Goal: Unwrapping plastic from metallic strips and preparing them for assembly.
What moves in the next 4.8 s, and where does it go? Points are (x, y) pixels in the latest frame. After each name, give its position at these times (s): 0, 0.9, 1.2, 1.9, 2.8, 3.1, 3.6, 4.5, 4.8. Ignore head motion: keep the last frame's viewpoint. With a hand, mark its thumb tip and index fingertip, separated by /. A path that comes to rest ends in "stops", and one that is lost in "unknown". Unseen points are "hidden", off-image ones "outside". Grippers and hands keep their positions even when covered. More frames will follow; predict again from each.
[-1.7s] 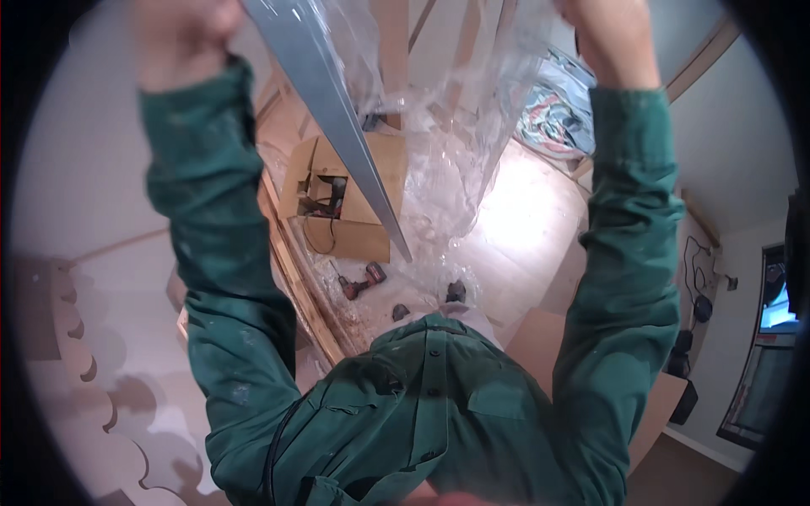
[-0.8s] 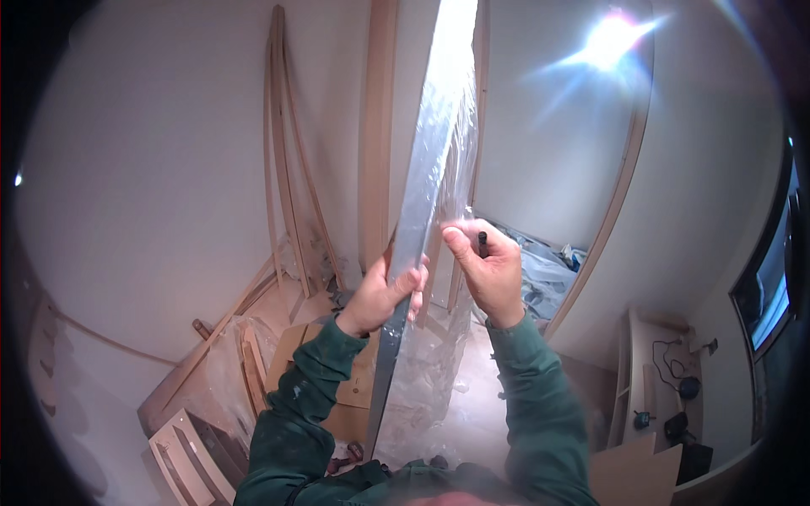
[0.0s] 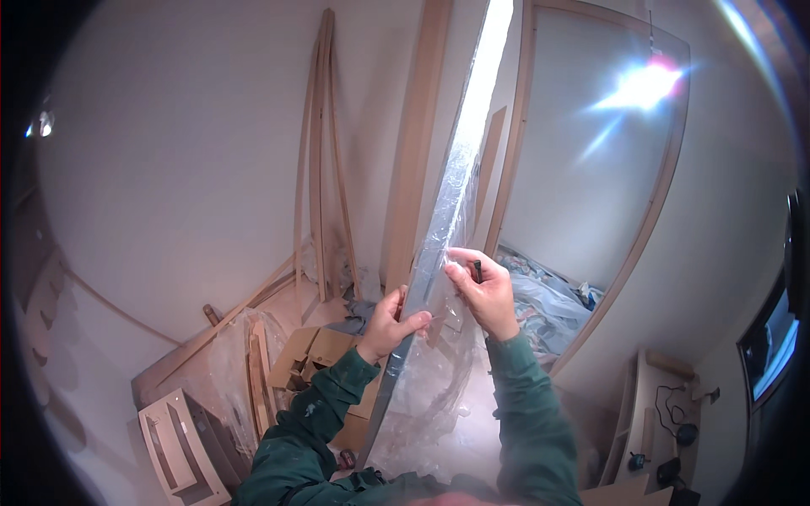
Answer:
long grey metal strips: (440, 234) (385, 246) (377, 258) (313, 273) (295, 240) (299, 249) (278, 253) (243, 259) (254, 267)
clear plastic wrap: (443, 316) (412, 285) (400, 315) (401, 281) (372, 248) (363, 243) (364, 243) (349, 241) (343, 243)
black pen: (477, 269) (454, 261) (413, 327) (470, 290) (448, 262) (408, 240) (427, 224) (438, 212) (429, 235)
left hand: (426, 313)/(421, 295) (371, 310)/(381, 287) (396, 278)/(382, 255) (334, 271)/(318, 258) (300, 268)/(302, 266) (290, 265)/(305, 262) (280, 278)/(292, 263) (276, 295)/(252, 279) (293, 351)/(272, 344)
right hand: (455, 268)/(458, 250) (429, 257)/(424, 253) (395, 334)/(391, 322) (452, 295)/(449, 301) (421, 267)/(420, 243) (380, 242)/(378, 248) (406, 222)/(406, 228) (414, 207)/(414, 215) (404, 238)/(399, 232)

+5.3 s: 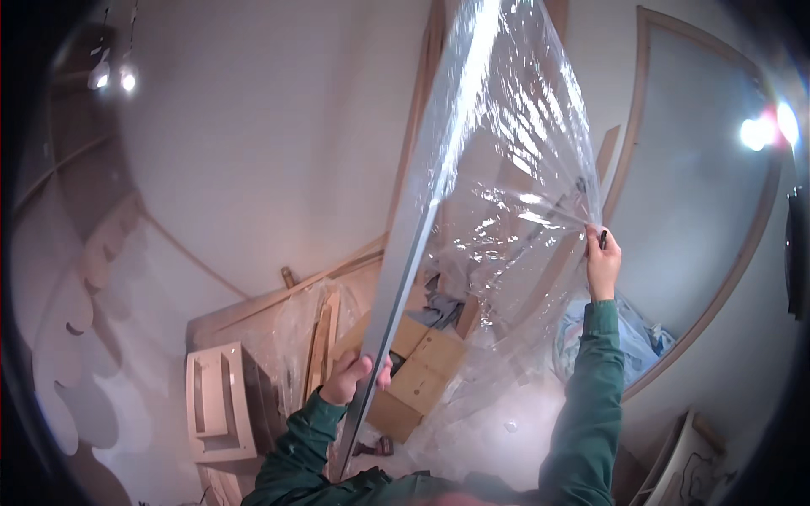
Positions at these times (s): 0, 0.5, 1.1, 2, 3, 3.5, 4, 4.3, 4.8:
long grey metal strips: (413, 228) (509, 240) (576, 280) (610, 292) (600, 316) (607, 328) (609, 332) (608, 325) (609, 322)
clear plastic wrap: (513, 202) (562, 253) (593, 303) (610, 319) (602, 344) (620, 345) (613, 346) (621, 335) (625, 326)
black pen: (602, 239) (645, 268) (643, 262) (646, 308) (622, 324) (636, 325) (641, 333) (650, 309) (658, 293)
left hand: (367, 362)/(387, 363) (426, 403)/(432, 392) (515, 379)/(518, 375) (559, 362)/(566, 362) (571, 351)/(569, 363) (588, 374)/(580, 366) (589, 372)/(583, 365) (587, 368)/(580, 363) (585, 367)/(580, 361)
right hand: (591, 229)/(586, 233) (632, 258)/(634, 250) (632, 248)/(623, 255) (641, 299)/(634, 301) (615, 320)/(611, 324) (628, 324)/(628, 326) (637, 325)/(636, 322) (646, 300)/(642, 300) (657, 282)/(654, 281)

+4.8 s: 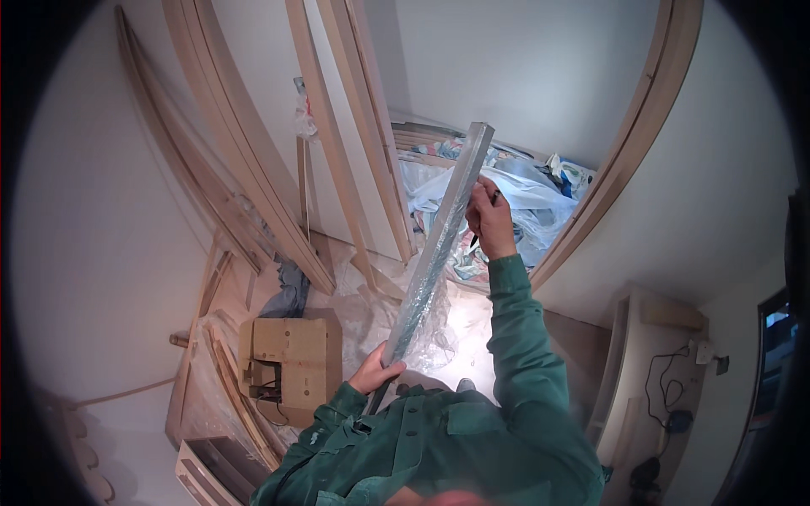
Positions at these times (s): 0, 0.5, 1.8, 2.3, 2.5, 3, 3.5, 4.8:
long grey metal strips: (429, 269) (431, 277) (426, 252) (430, 245) (440, 240) (440, 236) (447, 242) (450, 245)
clear plastic wrap: (437, 297) (435, 308) (455, 277) (457, 279) (446, 289) (455, 280) stops
black pen: (490, 206) (465, 253) (498, 264) (506, 247) (474, 235) (508, 202) (510, 207) (493, 247)
left hand: (405, 366)/(403, 349) (401, 376)/(408, 359) (410, 333)/(401, 316) (408, 334)/(411, 313) (414, 340)/(418, 315) (424, 340)/(424, 309) (400, 341)/(418, 333) (410, 328)/(425, 322)
right hand: (479, 188)/(474, 186) (460, 219)/(452, 221) (479, 256)/(474, 260) (486, 230)/(486, 206) (471, 208)/(452, 195) (482, 190)/(479, 188) (492, 185)/(488, 181) (482, 227)/(469, 222)

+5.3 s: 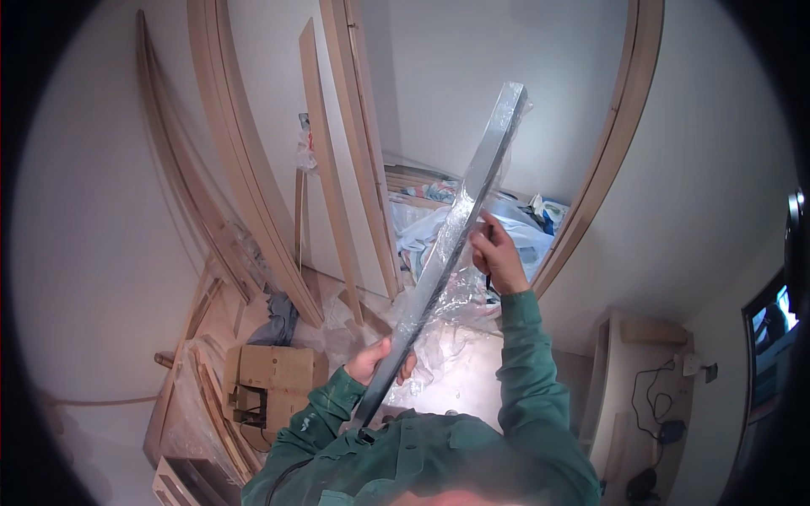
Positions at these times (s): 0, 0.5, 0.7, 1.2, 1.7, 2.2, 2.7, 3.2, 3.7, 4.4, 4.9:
long grey metal strips: (439, 266) (457, 267) (453, 270) (456, 263) (462, 256) (484, 258) (481, 248) (470, 248) (470, 282) (442, 272) (428, 266)
clear plastic wrap: (458, 285) (474, 280) (471, 283) (470, 277) (471, 275) (493, 277) (491, 264) (487, 259) (512, 240) (468, 269) (467, 258)
black pen: (489, 272) (518, 230) (515, 232) (509, 212) (519, 186) (565, 152) (558, 156) (550, 160) (525, 193) (490, 238) (521, 234)
left hand: (379, 339)/(413, 354) (401, 334)/(423, 353) (396, 330)/(421, 352) (401, 341)/(418, 352) (392, 331)/(412, 367) (402, 352)/(437, 368) (432, 368)/(420, 339) (421, 367)/(409, 345) (404, 363)/(429, 360) (378, 340)/(411, 349) (397, 349)/(401, 330)
right hand: (480, 228)/(473, 216) (509, 203)/(502, 219) (508, 205)/(499, 220) (509, 179)/(496, 177) (514, 163)/(502, 165) (561, 146)/(539, 121) (551, 134)/(527, 127) (541, 138)/(523, 129) (540, 138)/(526, 131) (469, 232)/(470, 236) (491, 225)/(489, 226)

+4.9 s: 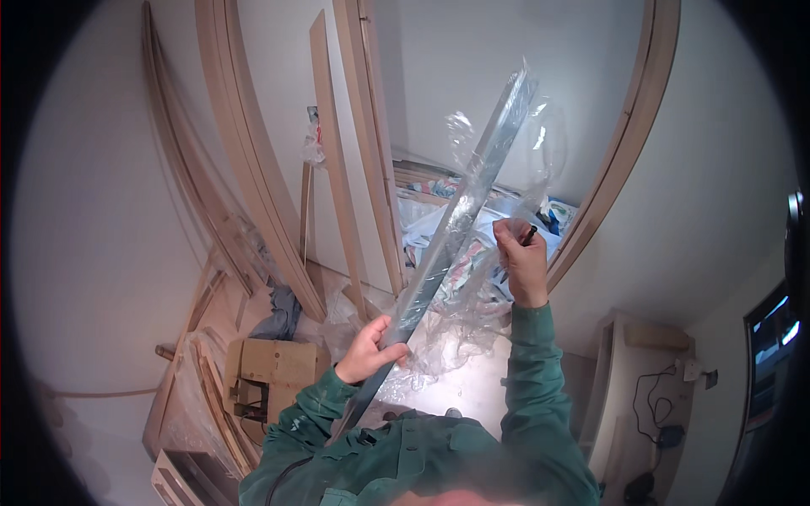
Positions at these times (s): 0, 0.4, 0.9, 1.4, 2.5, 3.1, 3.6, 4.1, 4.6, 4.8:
long grey metal strips: (435, 266) (446, 252) (452, 255) (457, 262) (466, 273) (481, 275) (475, 251) (473, 255) stops
clear plastic wrap: (475, 259) (480, 245) (493, 250) (508, 246) (504, 266) (487, 286) (496, 267) (517, 260) (523, 263) (521, 265)
black pen: (529, 237) (522, 197) (564, 190) (602, 157) (563, 188) (555, 205) (548, 217) (566, 202) (583, 190) (580, 187)
left hand: (403, 348)/(407, 329) (367, 346)/(403, 368) (413, 338)/(430, 331) (410, 350)/(424, 351) (445, 332)/(440, 329) (444, 331)/(451, 327) (408, 321)/(436, 339) (443, 329)/(451, 311) (438, 320)/(448, 315) (427, 317)/(447, 321)
right hand: (500, 227)/(498, 228) (497, 189)/(496, 189) (556, 158)/(547, 148) (592, 128)/(582, 130) (550, 178)/(548, 184) (530, 250)/(535, 230) (526, 208)/(524, 211) (548, 180)/(547, 167) (564, 175)/(564, 182) (568, 178)/(568, 179)

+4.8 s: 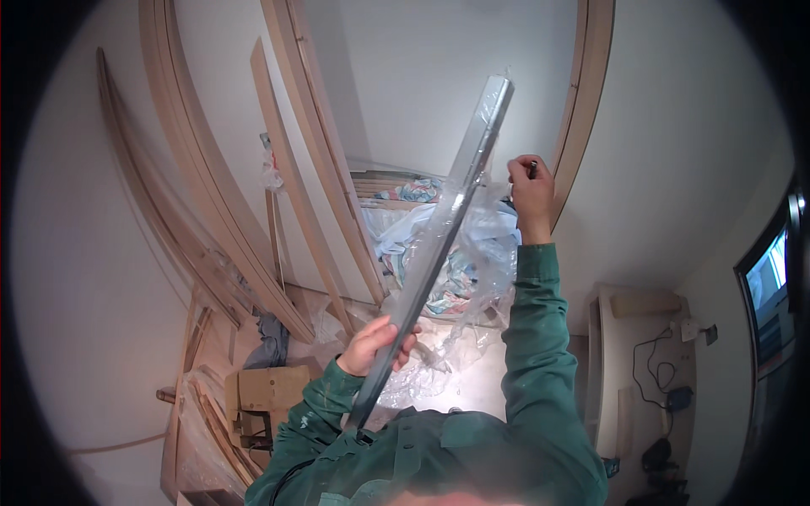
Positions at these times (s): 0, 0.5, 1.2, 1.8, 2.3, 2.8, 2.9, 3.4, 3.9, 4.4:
long grey metal strips: (428, 259) (435, 266) (441, 268) (444, 252) (439, 264) (457, 263) (448, 261) (436, 251) (441, 260) (471, 267)
clear plastic wrap: (483, 259) (480, 259) (484, 254) (495, 255) (495, 252) (509, 253) (523, 252) (499, 247) (524, 234) (540, 219)
black pen: (532, 170) (531, 163) (535, 173) (537, 181) (533, 161) (570, 142) (601, 146) (544, 159) (570, 171) (587, 120)
left hand: (394, 326)/(416, 327) (419, 335)/(423, 312) (420, 340)/(431, 322) (397, 325)/(427, 335) (432, 332)/(432, 300) (440, 339)/(440, 300) (433, 341)/(437, 305) (406, 309)/(426, 308) (414, 316)/(435, 311) (441, 323)/(457, 321)
right hand: (518, 163)/(518, 164) (505, 150)/(506, 148) (543, 112)/(535, 114) (531, 146)/(520, 153) (514, 142)/(507, 144) (562, 126)/(560, 133) (586, 132)/(580, 138) (522, 148)/(509, 150) (561, 138)/(556, 114) (558, 117)/(554, 114)

